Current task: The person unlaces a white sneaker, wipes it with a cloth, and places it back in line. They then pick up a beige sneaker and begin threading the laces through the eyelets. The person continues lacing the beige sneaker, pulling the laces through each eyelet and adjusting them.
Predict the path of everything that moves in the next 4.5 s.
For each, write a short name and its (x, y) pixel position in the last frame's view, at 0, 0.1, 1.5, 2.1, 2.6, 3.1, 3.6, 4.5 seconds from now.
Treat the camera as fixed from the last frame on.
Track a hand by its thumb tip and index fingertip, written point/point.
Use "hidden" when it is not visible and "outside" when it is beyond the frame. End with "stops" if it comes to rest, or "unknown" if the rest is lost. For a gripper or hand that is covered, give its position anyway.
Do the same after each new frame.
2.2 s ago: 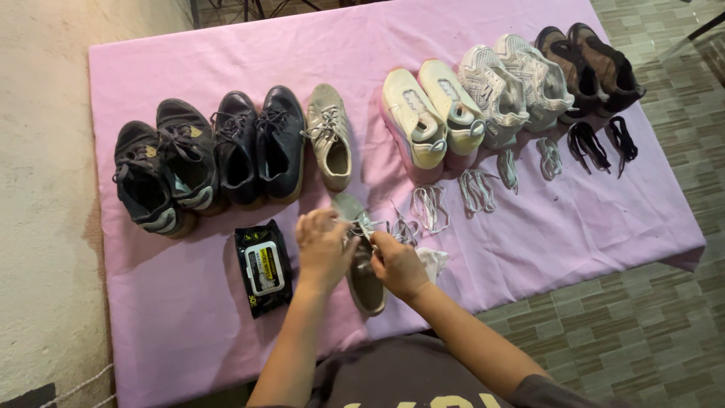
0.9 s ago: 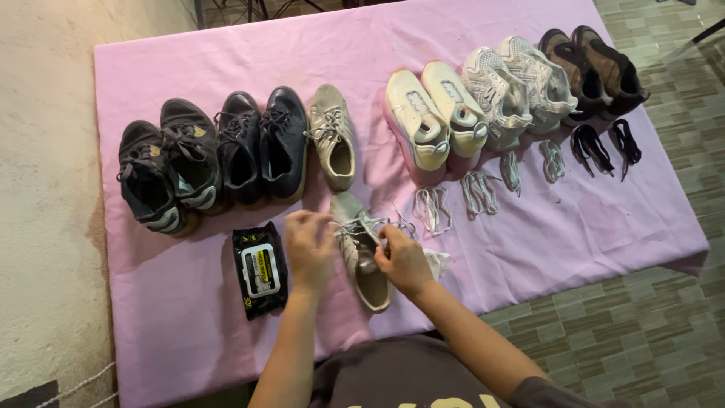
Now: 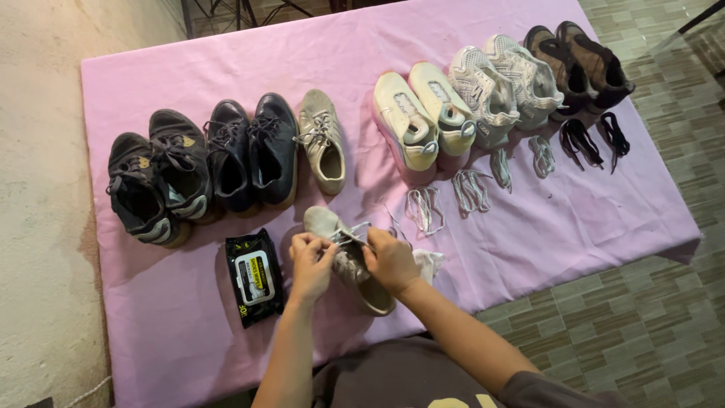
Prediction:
left hand: (337, 246)/(333, 248) (317, 245)/(316, 249) (297, 242)/(287, 233) (358, 242)/(353, 236) (298, 244)/(285, 233) (354, 251)/(325, 223) (349, 255)/(328, 228) (348, 255)/(319, 231)
right hand: (366, 247)/(373, 244) (365, 245)/(372, 241) (361, 247)/(370, 242) (363, 240)/(369, 241) (362, 241)/(370, 239) (351, 239)/(350, 227) (341, 238)/(343, 233) (361, 221)/(362, 226)

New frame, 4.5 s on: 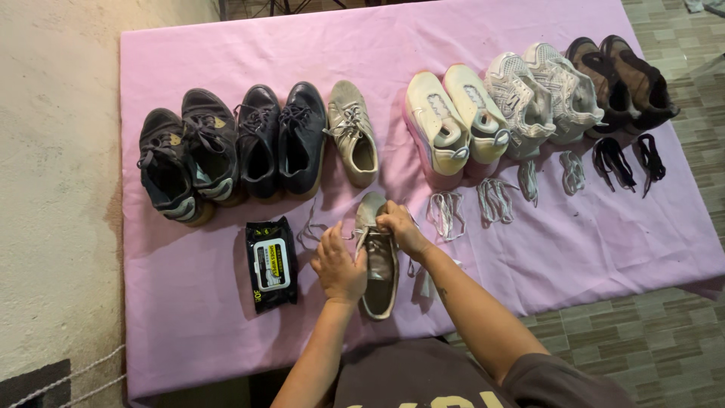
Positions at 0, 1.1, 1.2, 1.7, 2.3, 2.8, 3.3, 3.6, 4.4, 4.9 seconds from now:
left hand: (365, 250)/(338, 223) (360, 247)/(350, 232) (361, 247)/(352, 233) (363, 248)/(354, 233) (363, 248)/(354, 233) (358, 249)/(351, 236) (409, 286)/(402, 256) (419, 307)/(413, 270) (421, 299)/(407, 260) (417, 282)/(403, 245)
right hand: (380, 217)/(381, 222) (371, 239)/(388, 236) (379, 229)/(391, 233) (370, 245)/(374, 236) (367, 245)/(373, 239) (410, 230)/(409, 232) (380, 248)/(385, 224) (374, 250)/(377, 240) (380, 242)/(383, 235) (390, 230)/(393, 231)

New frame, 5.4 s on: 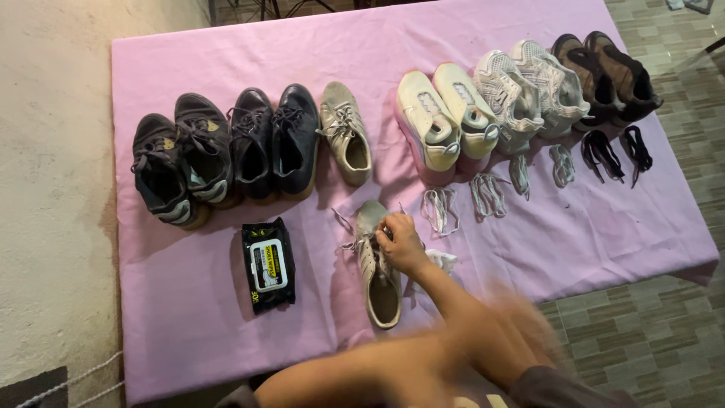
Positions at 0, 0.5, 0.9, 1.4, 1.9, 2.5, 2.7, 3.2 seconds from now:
beige sneaker's shoelace: (370, 239) (376, 238) (381, 234) (399, 230) (376, 234) (402, 235) (407, 237) (376, 241)
left hand: (405, 256)/(389, 222) (379, 258)/(357, 229) (371, 259)/(357, 228) (368, 256)/(353, 231) (366, 256)/(355, 233) (364, 255)/(353, 234) (368, 256)/(358, 234) (373, 255)/(366, 241)
right hand: (379, 235)/(383, 232) (382, 234)/(383, 235) (395, 232)/(391, 227) (421, 208)/(425, 200) (371, 246)/(371, 241) (442, 234)/(439, 234) (448, 235)/(444, 236) (379, 250)/(382, 242)

